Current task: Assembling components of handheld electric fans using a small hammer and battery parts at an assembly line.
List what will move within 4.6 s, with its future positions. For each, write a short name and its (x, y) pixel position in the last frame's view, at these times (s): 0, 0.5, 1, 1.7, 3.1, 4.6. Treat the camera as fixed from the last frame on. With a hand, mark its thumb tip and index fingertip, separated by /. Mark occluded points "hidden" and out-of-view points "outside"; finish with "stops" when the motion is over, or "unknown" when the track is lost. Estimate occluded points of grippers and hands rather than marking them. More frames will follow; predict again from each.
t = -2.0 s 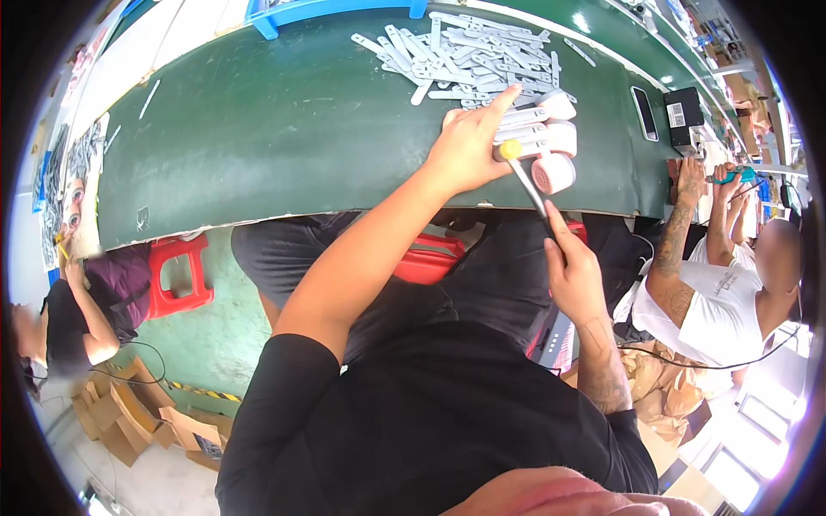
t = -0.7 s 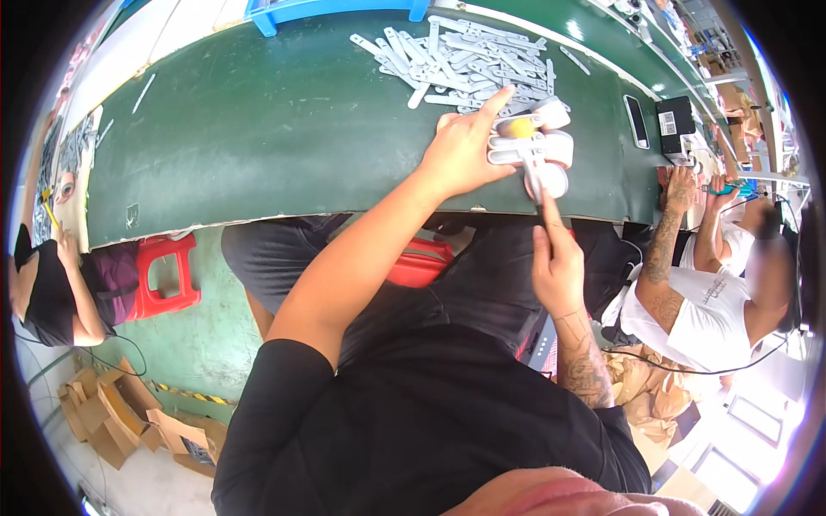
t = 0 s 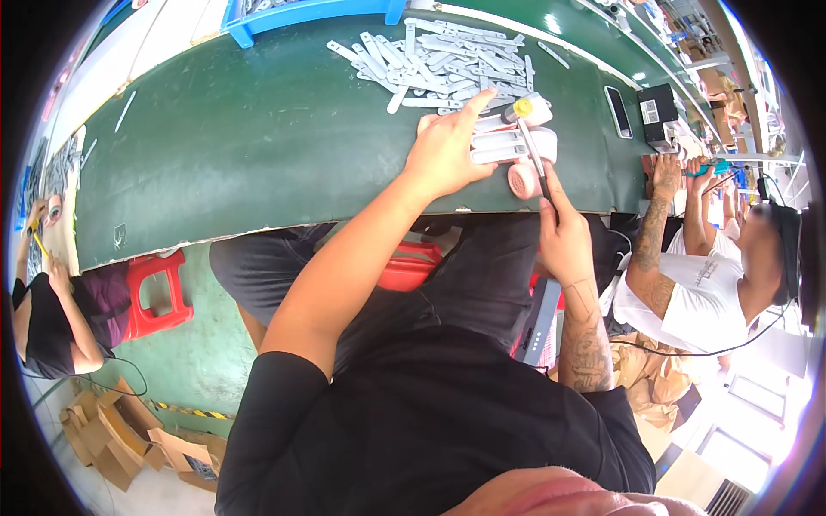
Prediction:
small yellow-headed mallet: (533, 155) (522, 157) (619, 160) (576, 117) (586, 84) (546, 139)
bunch of three pink handheld fans: (515, 143) (516, 144) (518, 146) (218, 154) (150, 166) (169, 156)
pink handheld fan: hidden hidden hidden (585, 103) (558, 118) (550, 159)
left hand: (494, 170)/(489, 90) (494, 176)/(482, 86) (494, 175)/(505, 112) (235, 172)/(208, 145) (181, 141)/(136, 119) (517, 157)/(524, 144)
right hand: (544, 203)/(548, 166) (533, 206)/(541, 168) (587, 173)/(587, 176) (570, 151)/(577, 147) (569, 114)/(580, 119) (552, 159)/(570, 165)

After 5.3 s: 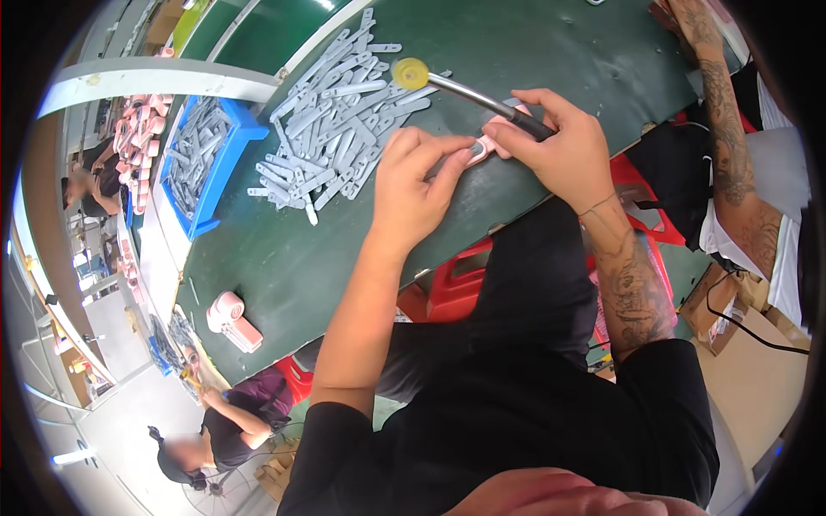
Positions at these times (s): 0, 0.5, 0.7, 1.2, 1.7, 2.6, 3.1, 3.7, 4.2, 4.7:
small yellow-headed mallet: (475, 98) (444, 121) (500, 101) (541, 148) (558, 165) (488, 198) (566, 103) (566, 48) (523, 181) (550, 35)
pink handheld fan: (488, 142) (485, 147) (480, 150) (466, 156) (456, 165) (459, 168) (455, 174) (471, 147) (459, 147) (415, 215)
grey plastic cover strip: (465, 154) (440, 171) (446, 174) (453, 172) (451, 171) (465, 163) (460, 165) (449, 164) (447, 166) (408, 225)
left hand: (461, 157)/(461, 145) (445, 173)/(446, 159) (464, 170)/(454, 159) (470, 169)/(459, 165) (455, 191)/(433, 170) (466, 187)/(418, 132) (467, 190)/(415, 132) (453, 187)/(440, 158) (448, 184)/(427, 165) (411, 247)/(414, 221)
right hand: (490, 130)/(516, 105) (478, 144)/(500, 108) (545, 154)/(536, 106) (598, 206)/(573, 159) (589, 224)/(574, 175) (551, 235)/(519, 193) (588, 180)/(586, 121) (596, 63)/(603, 61) (567, 219)/(563, 192) (553, 96)/(561, 84)

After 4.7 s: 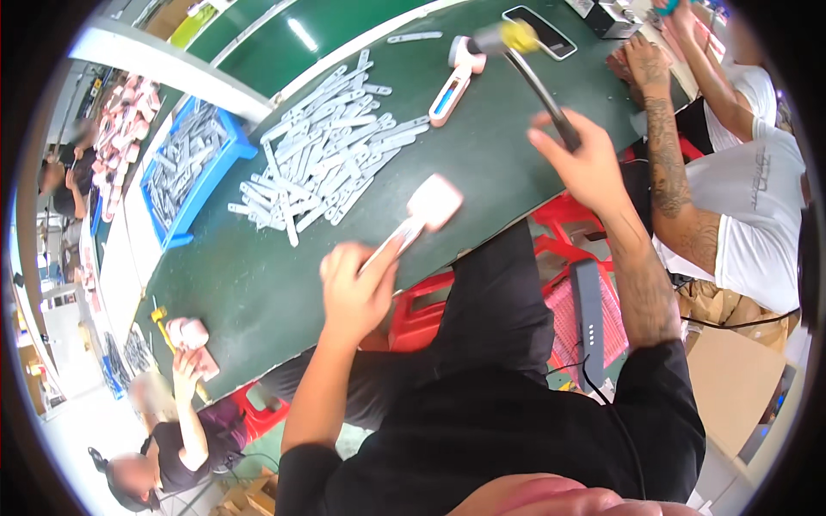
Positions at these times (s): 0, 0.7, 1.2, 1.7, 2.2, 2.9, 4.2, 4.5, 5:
small yellow-headed mallet: (536, 85) (507, 115) (493, 128) (446, 129) (441, 125) (471, 167) (485, 215) (442, 243) (462, 26)
pink handheld fan: (410, 227) (200, 293) (197, 308) stops
pink handheld fan: (457, 81) (500, 171) (485, 193) (454, 186) (446, 191) (436, 199) (432, 203) (432, 203) (437, 208)
left hand: (392, 266)/(400, 239) (229, 284)/(211, 275) (361, 107)/(350, 105) (433, 200)/(433, 189) (427, 203)/(428, 191) (431, 210)/(425, 204) (417, 236)/(401, 224) (418, 236)/(394, 209) (431, 235)/(430, 211)
right hand: (532, 136)/(539, 127) (512, 142)/(538, 144) (497, 171)/(532, 168) (456, 168)/(494, 162) (443, 173)/(486, 163) (508, 203)/(503, 182) (525, 255)/(511, 220) (494, 266)/(478, 237) (467, 65)/(454, 45)

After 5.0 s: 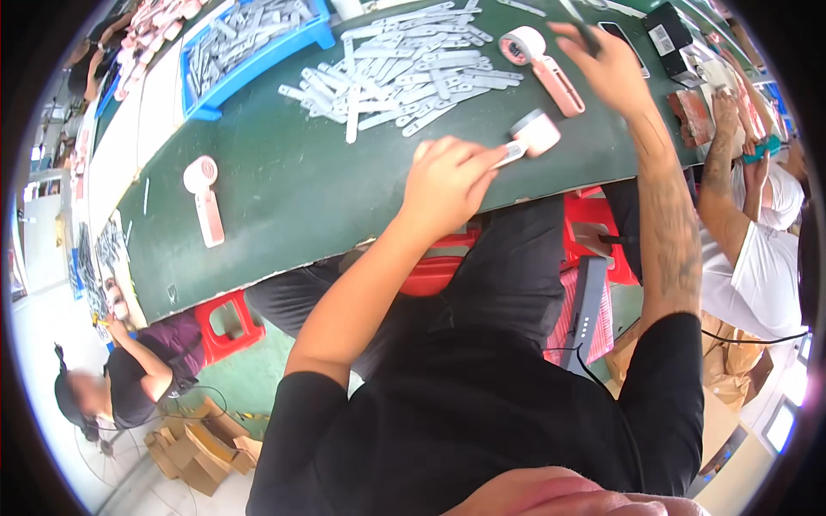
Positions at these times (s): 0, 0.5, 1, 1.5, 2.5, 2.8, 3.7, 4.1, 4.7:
small yellow-headed mallet: (573, 15) (553, 60) (577, 95) (435, 148) (562, 88) (517, 90) (478, 103) (481, 101) (509, 125)
pink handheld fan: (515, 148) (243, 235) (291, 189) (322, 179) (206, 202) stops
pink handheld fan: (543, 68) (574, 120) (560, 162) (535, 142) (548, 152) (498, 159) (479, 155) stops
grey plastic cover strip: (502, 156) (382, 184) (281, 218) (317, 203) hidden hidden hidden hidden hidden
left hand: (487, 176)/(497, 153) (246, 266)/(232, 256) (283, 225)/(265, 206) (329, 209)/(286, 196) (225, 201)/(211, 194) (350, 119)/(350, 106) (453, 160)/(463, 150) (458, 164)/(462, 154) (468, 162)/(470, 154)
right hand: (565, 46)/(557, 26) (577, 92)/(574, 72) (581, 136)/(588, 128) (490, 181)/(473, 153) (565, 133)/(565, 103) (522, 147)/(540, 120) (487, 153)/(516, 133) (490, 156)/(516, 134) (530, 170)/(528, 137)

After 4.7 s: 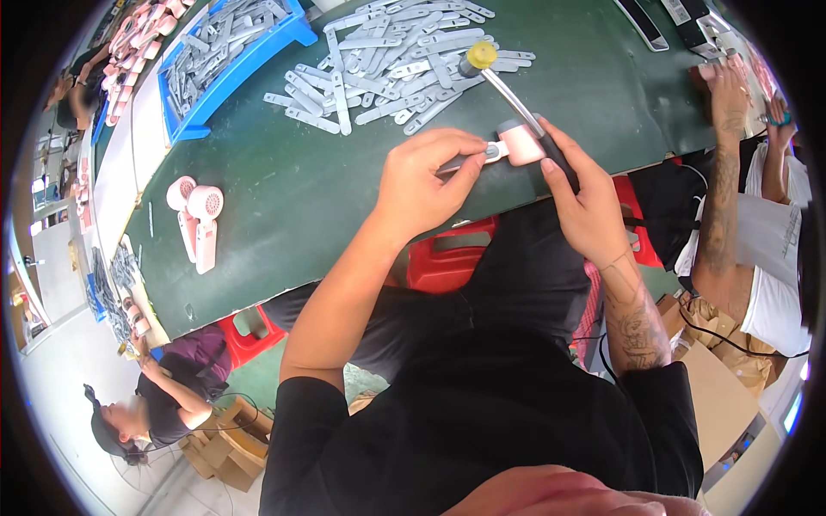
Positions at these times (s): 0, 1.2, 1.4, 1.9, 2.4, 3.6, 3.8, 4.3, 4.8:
small yellow-headed mallet: (520, 110) (543, 165) (544, 168) (524, 176) (518, 179) outside outside outside (371, 219)
pink handheld fan: (494, 150) (490, 151) (492, 150) (479, 153) (479, 154) (338, 245) (292, 225) (336, 203) (337, 201)
pink handheld fan: hidden (497, 30) (497, 30) (497, 30) (497, 30) (501, 34) (552, 37) (561, 69) (561, 69)
grey plastic cover strip: (467, 157) (463, 158) (466, 156) (457, 158) (458, 159) (326, 260) (330, 248) (342, 215) (344, 213)
left hand: (477, 156)/(478, 146) (478, 158)/(475, 151) (480, 156)/(474, 148) (455, 178)/(436, 163) (456, 180)/(436, 163) (327, 274)/(315, 270) (296, 258)/(274, 256) (347, 235)/(312, 216) (352, 232)/(328, 221)
right hand: (548, 161)/(543, 123) (586, 219)/(576, 175) (586, 222)/(576, 179) (566, 222)/(552, 178) (566, 226)/(547, 185) (500, 6)/outside (556, 11)/outside (593, 35)/(587, 13) (439, 230)/(412, 205)

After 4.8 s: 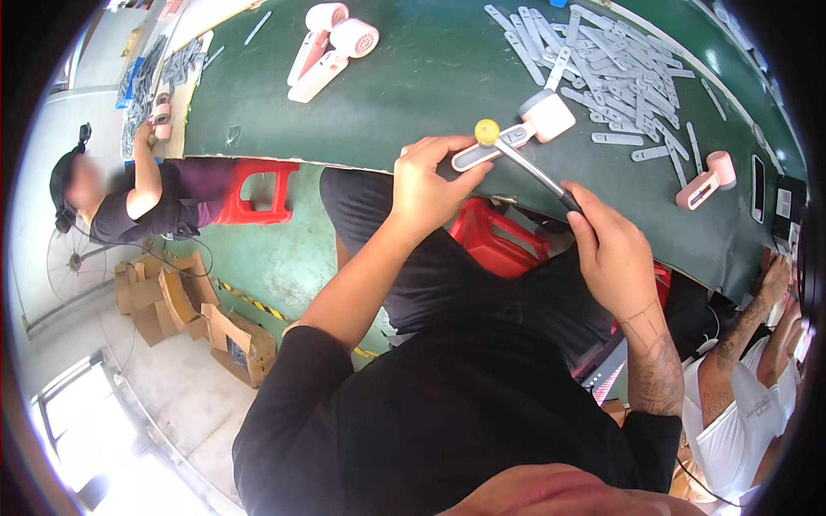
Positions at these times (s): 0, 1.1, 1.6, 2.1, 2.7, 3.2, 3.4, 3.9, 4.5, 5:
small yellow-headed mallet: (532, 170) (751, 159) (696, 174) (700, 178) (702, 179) (700, 174) (697, 171) (699, 173) (737, 128) (776, 217)
pink handheld fan: (519, 134) (375, 56) stops
pink handheld fan: (706, 181) (704, 179) (650, 209) (652, 206) (654, 206) (649, 200) (647, 197) (646, 197) (641, 200) (647, 166)
pink handheld fan: hidden (720, 184) (720, 184) (720, 184) (720, 184) (720, 184) (720, 184) (720, 184) (715, 173) (719, 232)
left hand: (484, 167)/(471, 142) (362, 84)/(341, 54) (622, 222)/(642, 189) (609, 211)/(621, 204) (613, 203)/(619, 195) (608, 180)/(609, 165) (607, 185)/(606, 174) (599, 193)/(610, 181) (603, 205)/(626, 169) (610, 175)/(628, 150)
right hand: (581, 221)/(574, 187) (723, 181)/(736, 174) (669, 211)/(691, 204) (667, 209)/(691, 205) (669, 209)/(693, 203) (664, 204)/(690, 200) (660, 201)/(687, 198) (662, 201)/(687, 200) (723, 157)/(736, 143) (739, 217)/(743, 214)

